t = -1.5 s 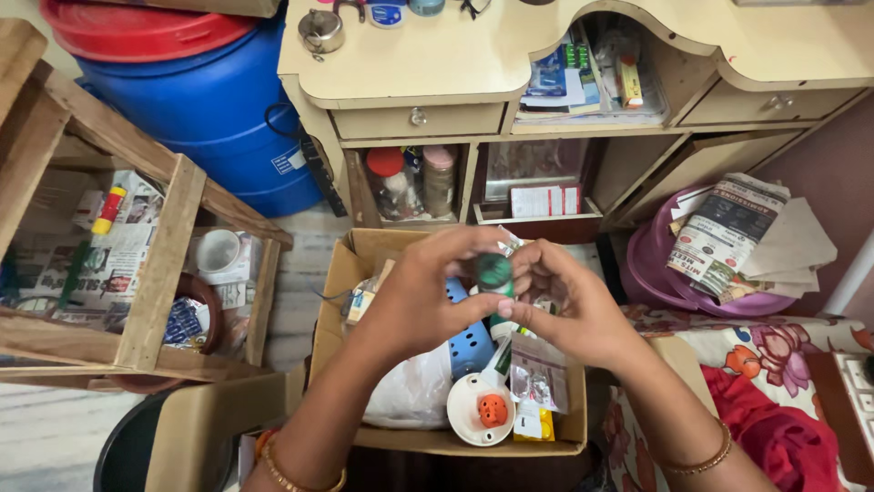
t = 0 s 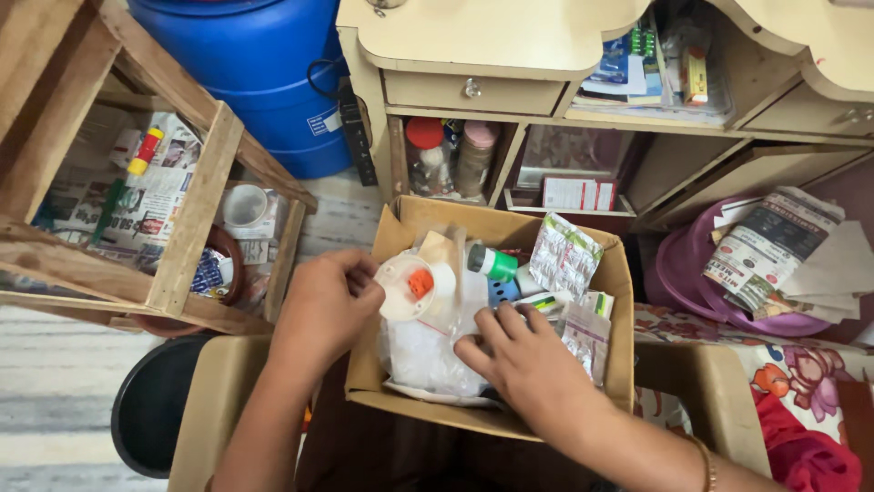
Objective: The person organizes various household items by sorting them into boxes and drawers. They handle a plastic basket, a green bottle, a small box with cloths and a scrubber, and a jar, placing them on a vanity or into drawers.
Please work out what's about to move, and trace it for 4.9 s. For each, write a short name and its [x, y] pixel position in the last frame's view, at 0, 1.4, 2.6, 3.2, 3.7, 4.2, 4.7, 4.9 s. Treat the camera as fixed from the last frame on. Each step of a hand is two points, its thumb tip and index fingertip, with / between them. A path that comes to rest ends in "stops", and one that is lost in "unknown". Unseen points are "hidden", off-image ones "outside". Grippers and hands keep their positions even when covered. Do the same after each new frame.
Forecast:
brown cardboard box of medicines: [492, 321] [492, 321] [675, 251] [871, 238] outside outside outside outside
blue perforated plastic basket: [501, 290] [483, 325] outside stops
white cup with orange insert: [407, 286] outside stops
white plastic bag: [430, 335] [439, 322] outside stops
left hand: [374, 289]/[371, 276] [401, 318]/[410, 296] [537, 259]/[522, 211] [788, 123]/[765, 134] [814, 7]/[775, 16] outside outside outside
right hand: [502, 367]/[476, 340] [503, 404]/[486, 357] [872, 284]/[851, 233] outside outside outside outside outside

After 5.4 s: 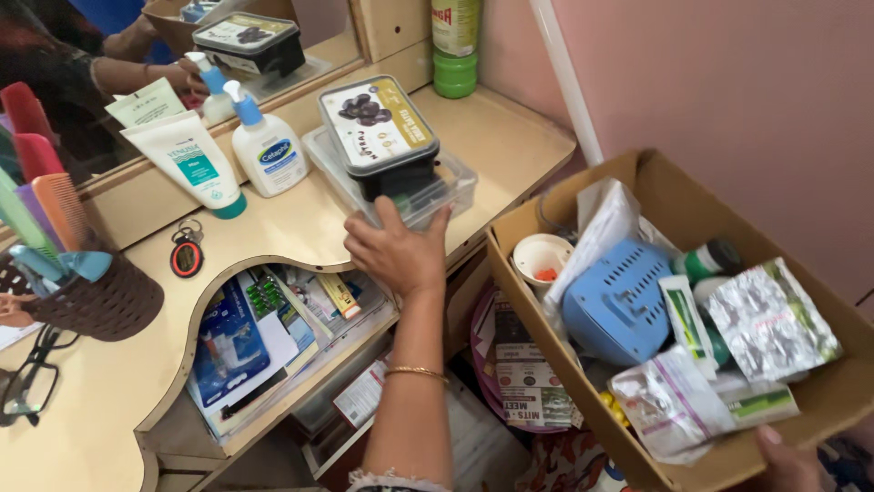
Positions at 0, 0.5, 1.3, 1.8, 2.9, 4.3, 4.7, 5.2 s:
brown cardboard box of medicines: [683, 325] [642, 173] [517, 128] [528, 114] stops
clear plastic container: [403, 191] [388, 186] [383, 188] [384, 179] [383, 179] [356, 192] [365, 185] [371, 189]
black dates tub: [378, 134] [369, 128] [359, 129] [358, 122] [365, 118] [349, 120] [353, 118] [359, 120]
large green Ganga bottle: [455, 38] [455, 38] [455, 38] outside [552, 25] [453, 129] [485, 107] [486, 120]
left hand: [444, 209]/[388, 209] [432, 203]/[383, 205] [423, 205]/[373, 196] [425, 216]/[395, 191] [421, 211]/[400, 186] [397, 206]/[374, 204] [406, 214]/[378, 197] [411, 209]/[370, 184]
right hand: [777, 414]/[776, 368] [718, 220]/[728, 201] [578, 122]/[541, 126] outside outside [456, 235]/[523, 172] [443, 213]/[527, 162] [439, 216]/[524, 164]

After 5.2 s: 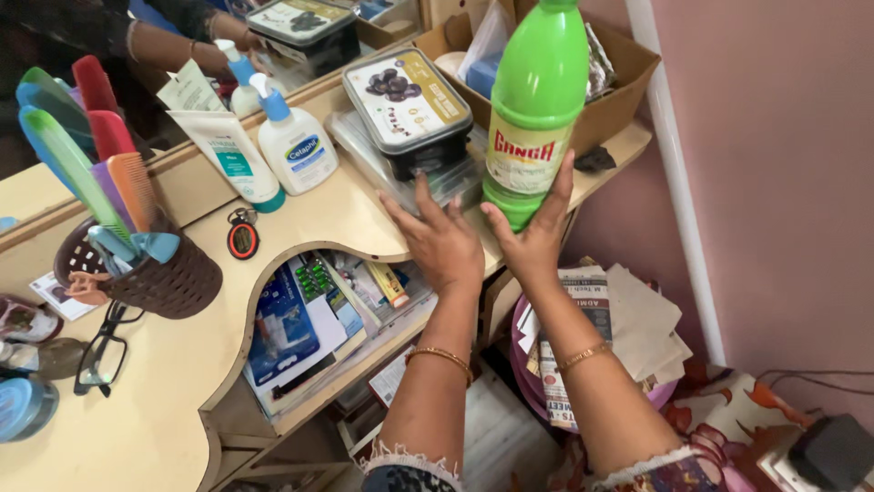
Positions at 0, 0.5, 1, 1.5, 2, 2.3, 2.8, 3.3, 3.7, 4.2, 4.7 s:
clear plastic container: [417, 178] [415, 178] [446, 202] stops
black dates tub: [408, 109] [420, 119] [454, 255] stops
large green Ganga bottle: [535, 109] [528, 112] [533, 174] stops
left hand: [455, 198]/[416, 172] [450, 197]/[423, 187] [419, 391]/[374, 380] outside outside outside outside outside outside outside outside
right hand: [483, 206]/[573, 155] [486, 208]/[565, 163] [510, 218]/[584, 168] outside outside outside outside outside outside outside outside

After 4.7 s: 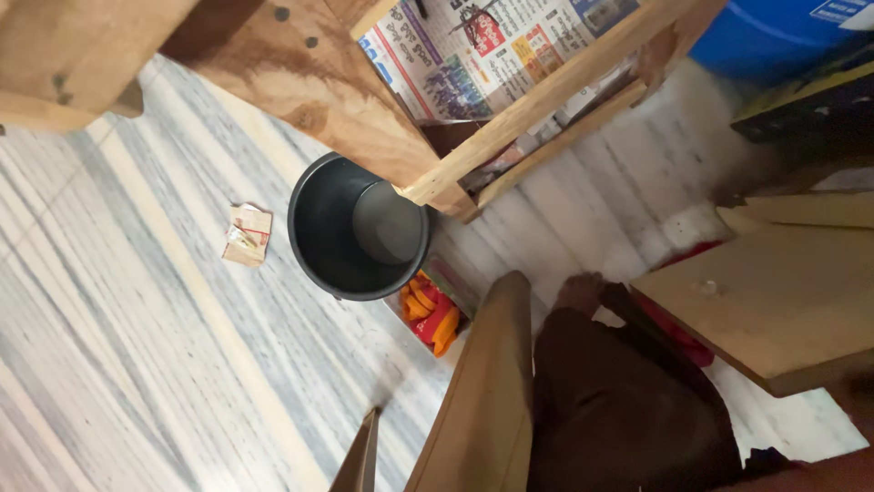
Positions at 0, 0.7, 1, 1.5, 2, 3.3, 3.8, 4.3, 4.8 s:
red cloth: [676, 325] [714, 324] [671, 267] [640, 225] [659, 331] hidden outside outside outside
green and white Swastik box: [432, 309] [432, 309] [432, 309] [439, 281] [434, 302] hidden hidden hidden hidden
orange and red patterned cloth: [429, 313] [429, 313] [429, 313] [429, 313] [410, 338] hidden outside outside outside
left hand: [535, 250]/[534, 233] [470, 277]/[476, 276] [443, 293]/[448, 290] [429, 295]/[427, 295] [393, 319]/[394, 306] outside outside unknown
right hand: [726, 367]/[731, 350] [687, 369]/[683, 359] [714, 362]/[712, 358] [647, 326]/[653, 328] [654, 325]/[666, 325] unknown

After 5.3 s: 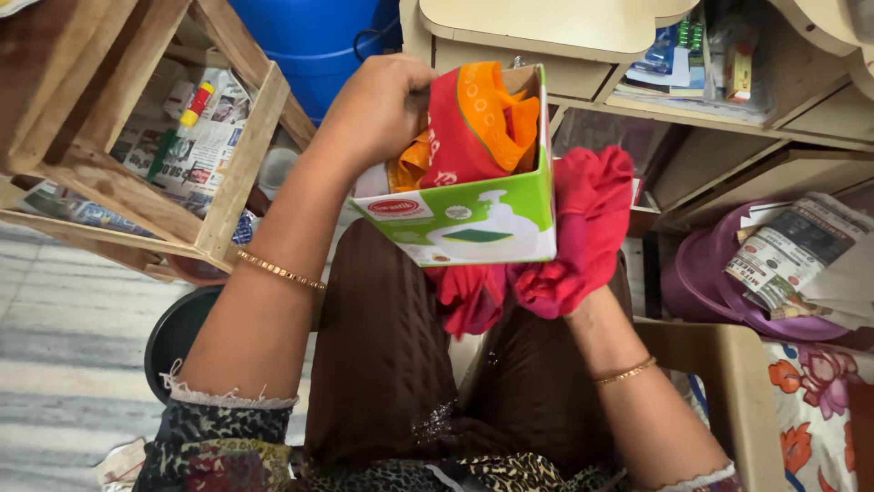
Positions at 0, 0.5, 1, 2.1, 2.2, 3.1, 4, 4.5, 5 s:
red cloth: [574, 232] [634, 207] outside outside stops
green and white Swastik box: [457, 184] [478, 131] [593, 150] [813, 426] [797, 433] [797, 437] [795, 439] [799, 439] [803, 443]
orange and red patterned cloth: [467, 126] [484, 103] [630, 137] outside outside outside outside outside outside
left hand: [429, 96]/[443, 85] [417, 45]/[430, 43] [556, 70]/[559, 72] [828, 375]/[829, 378] [814, 383]/[815, 387] [767, 384]/[815, 395] [765, 384]/[807, 396] [766, 381]/[812, 394] [798, 406]/[808, 400]
right hand: [541, 195]/[523, 189] [637, 155]/[621, 145] outside [861, 454]/outside [824, 452]/outside outside outside outside [753, 396]/[755, 382]

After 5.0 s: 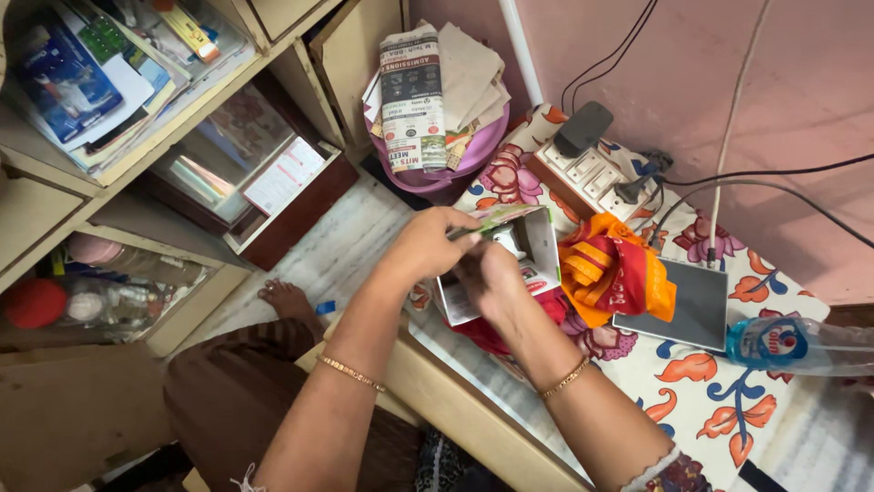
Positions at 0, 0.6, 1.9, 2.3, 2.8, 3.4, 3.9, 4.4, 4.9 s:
green and white Swastik box: [501, 260] [481, 262] [489, 265] [488, 266] [496, 264] [486, 265] [485, 267] [497, 264] [482, 259]
green plastic handled item: hidden [474, 248] [556, 295] [556, 295] [556, 295] [556, 295] [556, 295] [556, 295] hidden
white plug-in device: [505, 243] [505, 243] [505, 243] [481, 257] [452, 272] [597, 225] [529, 204] [529, 204] hidden
brown ribbed roller massager: [455, 272] [455, 272] [455, 272] [455, 272] [455, 272] [455, 272] [455, 272] [507, 254] [520, 269]
left hand: [470, 242]/[476, 225] [464, 222]/[465, 218] [468, 243]/[470, 229] [466, 243]/[469, 230] [465, 241]/[469, 227] [469, 238]/[469, 225] [470, 239]/[471, 224] [476, 251]/[476, 235] [468, 230]/[467, 218]
right hand: [467, 247]/[460, 234] [502, 234]/[496, 238] [463, 289]/[472, 263] [454, 298]/[438, 278] [463, 323]/[454, 304] [610, 249]/[605, 240] [511, 273]/[505, 248] [468, 226]/[451, 215] [578, 242]/[542, 272]

